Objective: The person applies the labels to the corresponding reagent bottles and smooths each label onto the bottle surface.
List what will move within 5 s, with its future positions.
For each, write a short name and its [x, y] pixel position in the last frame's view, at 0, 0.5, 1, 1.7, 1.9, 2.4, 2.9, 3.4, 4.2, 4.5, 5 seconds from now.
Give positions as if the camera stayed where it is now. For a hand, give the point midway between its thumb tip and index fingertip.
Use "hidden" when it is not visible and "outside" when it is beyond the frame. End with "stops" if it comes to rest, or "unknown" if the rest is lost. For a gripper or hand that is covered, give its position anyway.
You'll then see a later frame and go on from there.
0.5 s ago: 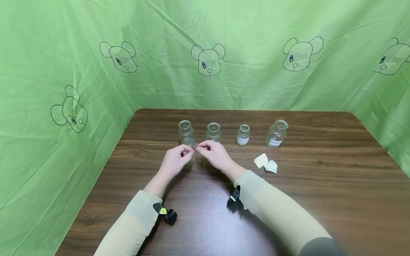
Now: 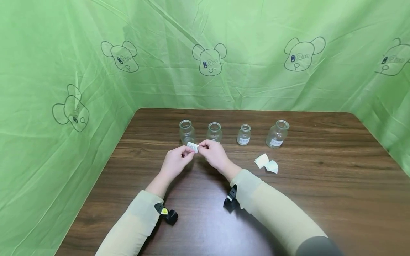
small white printed label: [193, 147] [190, 148] [188, 144] stops
left hand: [191, 153] [182, 148] [181, 146] [179, 144] [179, 144] [179, 143] [179, 143] [177, 141] [179, 135] stops
right hand: [196, 149] [194, 148] [191, 145] [191, 142] [191, 142] [191, 141] [191, 142] [192, 140] [189, 133] stops

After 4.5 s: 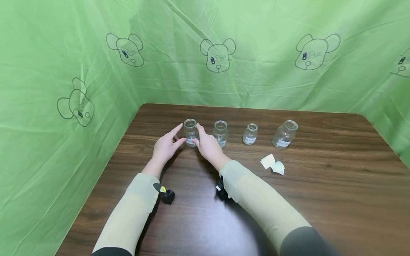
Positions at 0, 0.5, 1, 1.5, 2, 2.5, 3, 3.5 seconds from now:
right hand: [193, 132] [195, 131] [195, 134] [195, 134] [194, 134] [197, 133] [197, 134] [202, 136]

